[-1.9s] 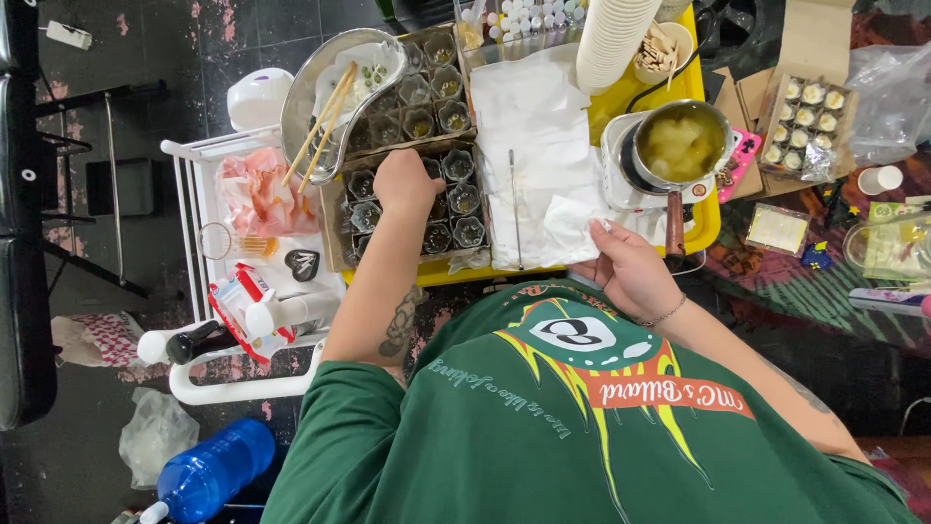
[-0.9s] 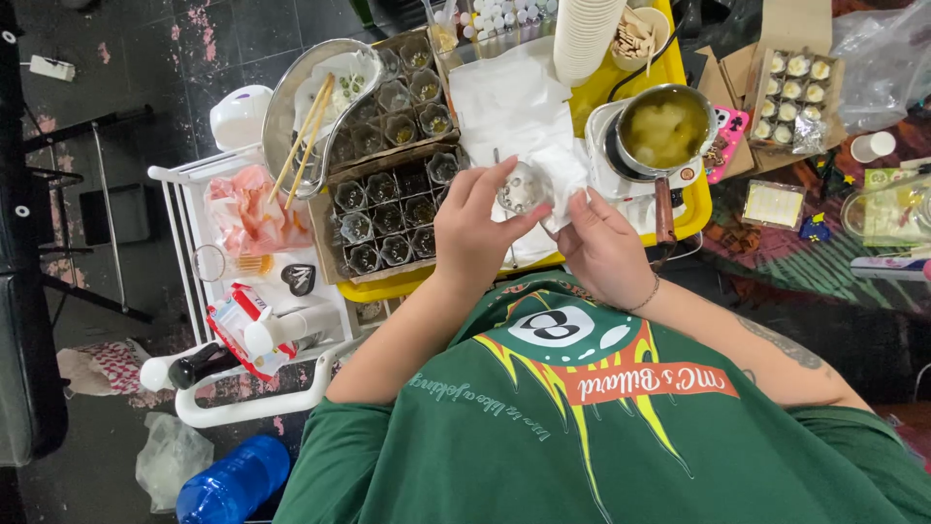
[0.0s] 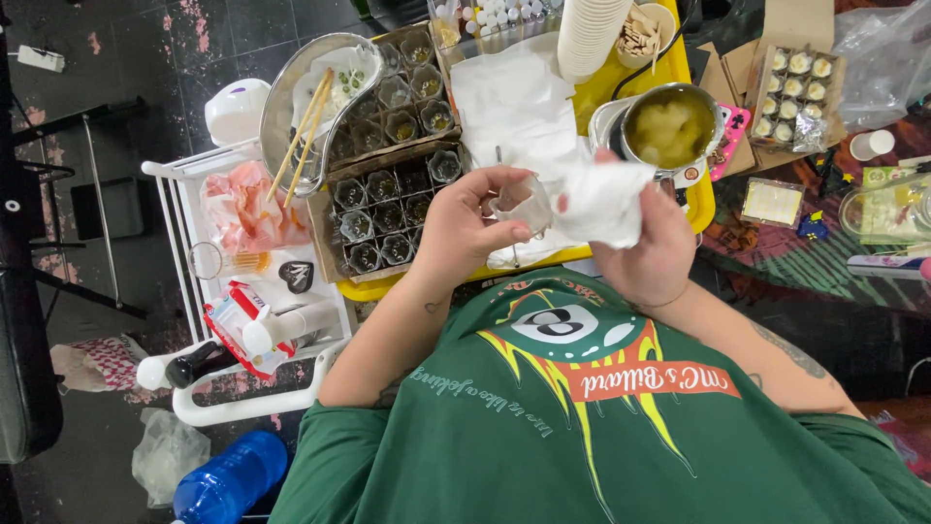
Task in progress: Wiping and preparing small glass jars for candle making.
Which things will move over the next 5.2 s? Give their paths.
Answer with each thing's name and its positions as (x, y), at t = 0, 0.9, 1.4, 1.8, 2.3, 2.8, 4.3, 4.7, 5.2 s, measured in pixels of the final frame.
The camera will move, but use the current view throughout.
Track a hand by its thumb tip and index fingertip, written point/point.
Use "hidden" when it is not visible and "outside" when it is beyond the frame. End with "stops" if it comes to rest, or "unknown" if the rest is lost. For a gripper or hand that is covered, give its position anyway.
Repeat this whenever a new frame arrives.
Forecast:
white paper tissue: (602, 202) (556, 237) (593, 200) (585, 219) (571, 223) (566, 218) (563, 239) stops
small hexagonal glass jar: (521, 205) (539, 222) (534, 220) (565, 235) (562, 239) (538, 213) (405, 170) stops
left hand: (532, 235)/(523, 178) (537, 247)/(553, 200) (545, 254)/(537, 184) (562, 260)/(567, 209) (564, 269)/(553, 215) (543, 233)/(531, 181) (424, 183)/(394, 166) (431, 221)/(395, 208) (433, 215)/(398, 206)
right hand: (654, 184)/(602, 159) (563, 254)/(548, 260) (623, 197)/(592, 164) (590, 206)/(554, 201) (580, 199)/(560, 217) (571, 205)/(547, 201) (581, 222)/(565, 218) (576, 227)/(561, 212) (574, 226)/(561, 216)

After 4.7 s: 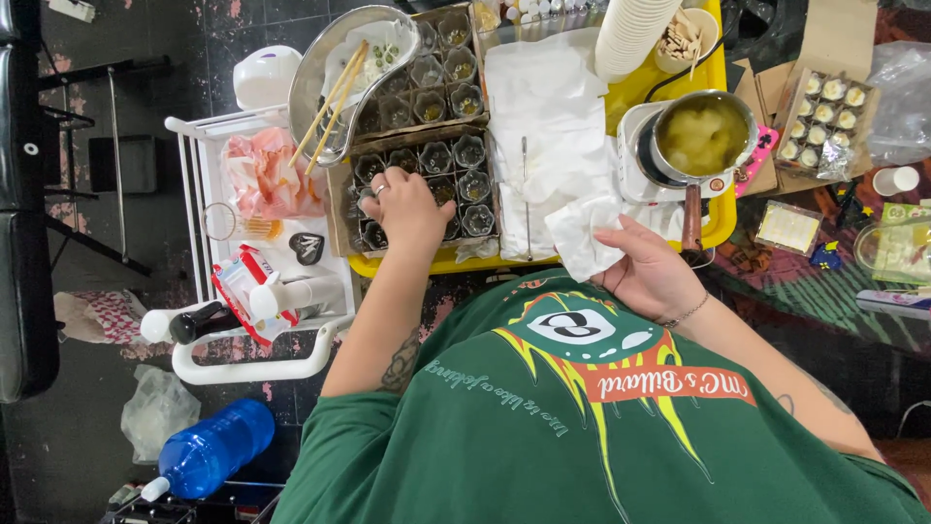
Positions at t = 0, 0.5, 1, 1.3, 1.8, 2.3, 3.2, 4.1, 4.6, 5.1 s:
white paper tissue: (585, 237) (583, 238) (581, 200) (588, 192) (596, 198) (600, 202) (609, 223) (612, 208) (614, 224) (615, 231)
small hexagonal glass jar: (441, 191) (441, 191) (465, 183) (514, 187) (562, 190) (560, 194) (571, 208) (589, 226) (594, 235) (605, 209)
left hand: (453, 211)/(418, 194) (455, 206)/(421, 192) (460, 195)/(438, 171) (503, 205)/(491, 157) (571, 222)/(547, 160) (570, 219)/(548, 167) (579, 247)/(571, 188) (607, 259)/(575, 201) (590, 266)/(592, 205) (604, 254)/(583, 185)
right hand: (604, 232)/(590, 215) (601, 230)/(589, 219) (605, 207)/(588, 197) (604, 194)/(590, 180) (612, 201)/(586, 184) (621, 208)/(599, 179) (660, 205)/(609, 206) (641, 196)/(612, 209) (626, 181)/(585, 171) (642, 181)/(590, 178)

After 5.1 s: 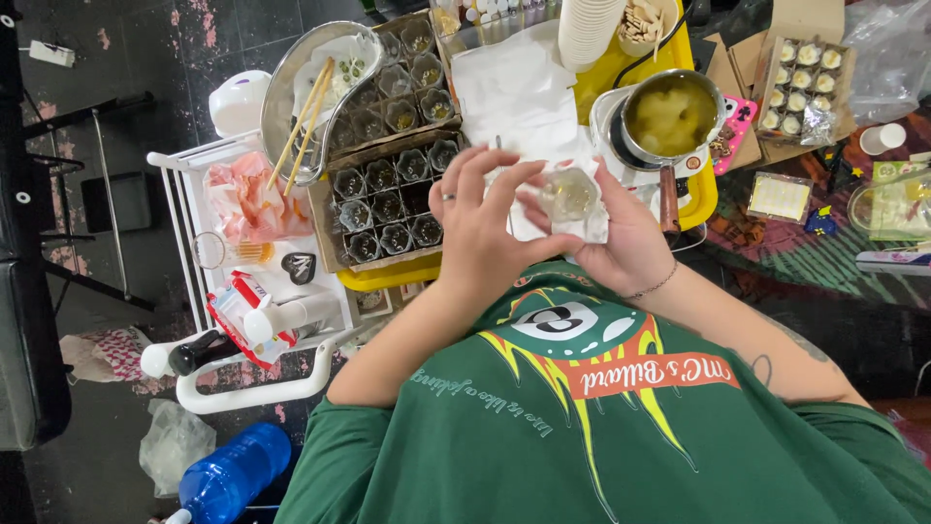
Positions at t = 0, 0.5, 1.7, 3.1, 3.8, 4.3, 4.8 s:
white paper tissue: (585, 215) (589, 198) (561, 240) (580, 223) (568, 226) (552, 211) (576, 193)
small hexagonal glass jar: (567, 195) (554, 210) (537, 210) (417, 202) stops
small hexagonal glass jar: (426, 230) (426, 230) (426, 230) (426, 230) (426, 230) (489, 211) (551, 197)
left hand: (573, 240)/(543, 173) (574, 237)/(557, 182) (547, 232)/(527, 183) (435, 237)/(403, 223) (440, 247)/(405, 233) (496, 236)/(471, 197) (568, 218)/(541, 168)
right hand: (605, 163)/(555, 166) (590, 196)/(585, 173) (570, 200)/(523, 197) (586, 211)/(564, 204) (585, 224)/(582, 199) (568, 199)/(559, 186) (587, 173)/(536, 170)

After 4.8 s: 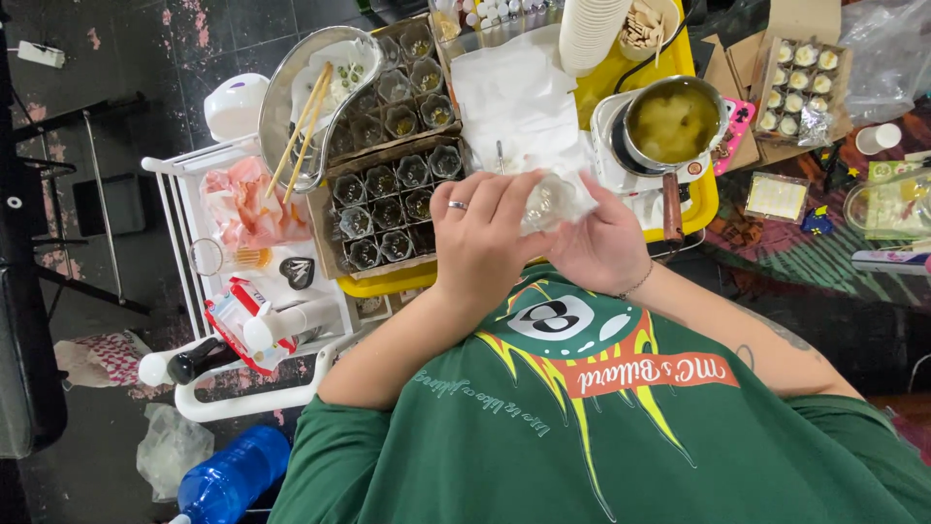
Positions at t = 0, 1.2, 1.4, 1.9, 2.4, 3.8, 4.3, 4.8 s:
white paper tissue: (572, 196) (571, 242) (572, 213) (570, 239) (570, 224) (566, 230) (564, 235) (574, 231)
small hexagonal glass jar: (547, 201) (514, 215) (517, 202) (557, 234) (544, 230) (420, 230) stops
left hand: (564, 222)/(537, 173) (506, 223)/(525, 195) (526, 226)/(524, 173) (574, 251)/(557, 208) (560, 247)/(540, 204) (439, 243)/(408, 225) (385, 192)/(358, 183) (389, 183)/(355, 171)
right hand: (583, 177)/(532, 174) (600, 234)/(554, 215) (600, 197)/(585, 195) (569, 205)/(542, 200) (593, 188)/(551, 185) (577, 219)/(555, 208) (582, 215)/(555, 213) (590, 224)/(568, 213)

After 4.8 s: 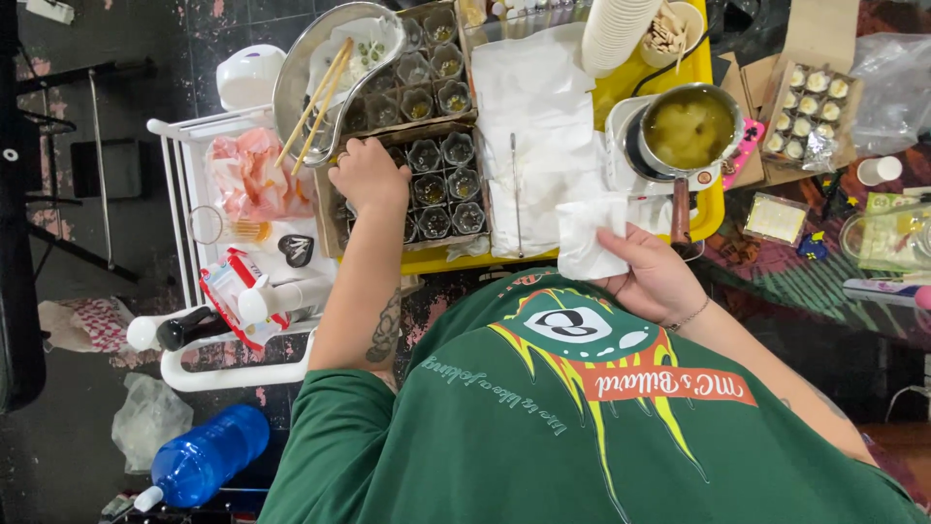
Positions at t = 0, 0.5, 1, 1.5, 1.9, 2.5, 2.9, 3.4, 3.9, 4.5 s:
white paper tissue: (591, 237) (587, 231) (600, 187) (568, 236) (604, 220) (599, 233) (594, 254) (615, 219) (600, 266) (610, 237)
small hexagonal glass jar: (396, 159) (393, 156) (512, 184) (550, 220) (571, 242) (592, 235) (595, 252) (592, 215) (604, 256) (595, 222)
left hand: (405, 172)/(371, 157) (407, 171)/(372, 164) (515, 204)/(497, 158) (556, 232)/(565, 200) (562, 265)/(565, 205) (592, 262)/(578, 205) (593, 277)/(581, 220) (594, 239)/(576, 185) (603, 269)/(602, 224) (607, 259)/(566, 187)
right hand: (609, 232)/(586, 219) (613, 219)/(585, 226) (620, 181)/(598, 167) (594, 249)/(573, 231) (601, 231)/(590, 202) (666, 191)/(564, 181) (678, 198)/(547, 231) (658, 169)/(580, 166) (596, 211)/(564, 209) (628, 205)/(571, 190)

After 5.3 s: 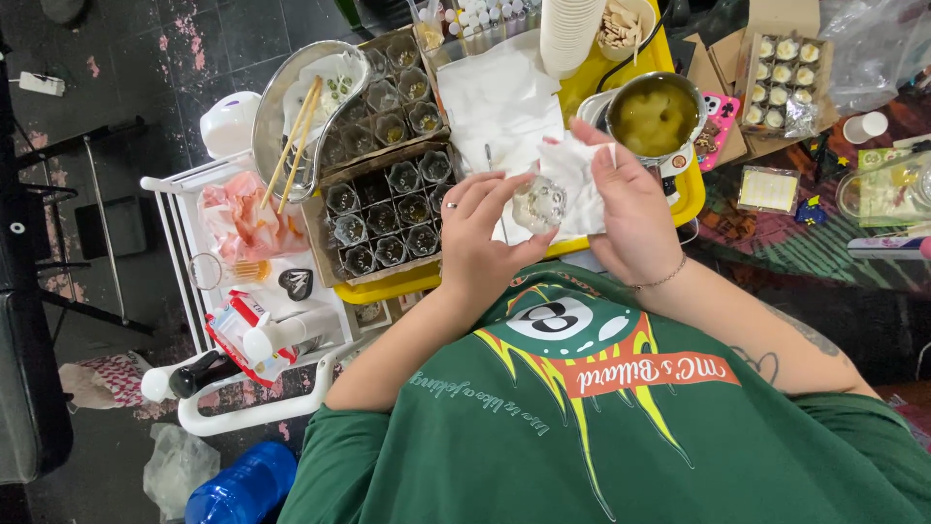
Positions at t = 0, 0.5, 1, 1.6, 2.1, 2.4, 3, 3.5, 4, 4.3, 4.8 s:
white paper tissue: (579, 186) (545, 215) (542, 228) (561, 216) (562, 217) (564, 218) (564, 212) (534, 203) (560, 232) (560, 227) (542, 197)
small hexagonal glass jar: (538, 204) (522, 186) (389, 179) (374, 187) stops
small hexagonal glass jar: (381, 218) (381, 218) (381, 218) (381, 218) (381, 218) (381, 218) (391, 201) (513, 208) (550, 235) (539, 219) (513, 186)
left hand: (547, 230)/(526, 180) (534, 214)/(515, 171) (410, 194)/(384, 178) (393, 202)/(357, 191) (401, 229)/(369, 214) (398, 232)/(367, 221) (397, 215)/(373, 199) (527, 232)/(500, 195) (547, 261)/(536, 220) (553, 241)/(530, 198) (533, 201)/(511, 174)
right hand: (604, 149)/(569, 126) (561, 237)/(561, 184) (566, 237)/(525, 198) (574, 204)/(559, 176) (573, 207)/(559, 181) (574, 207)/(560, 180) (572, 203)/(559, 179) (572, 207)/(514, 172) (591, 165)/(512, 200) (588, 156)/(526, 201) (541, 220)/(544, 149)

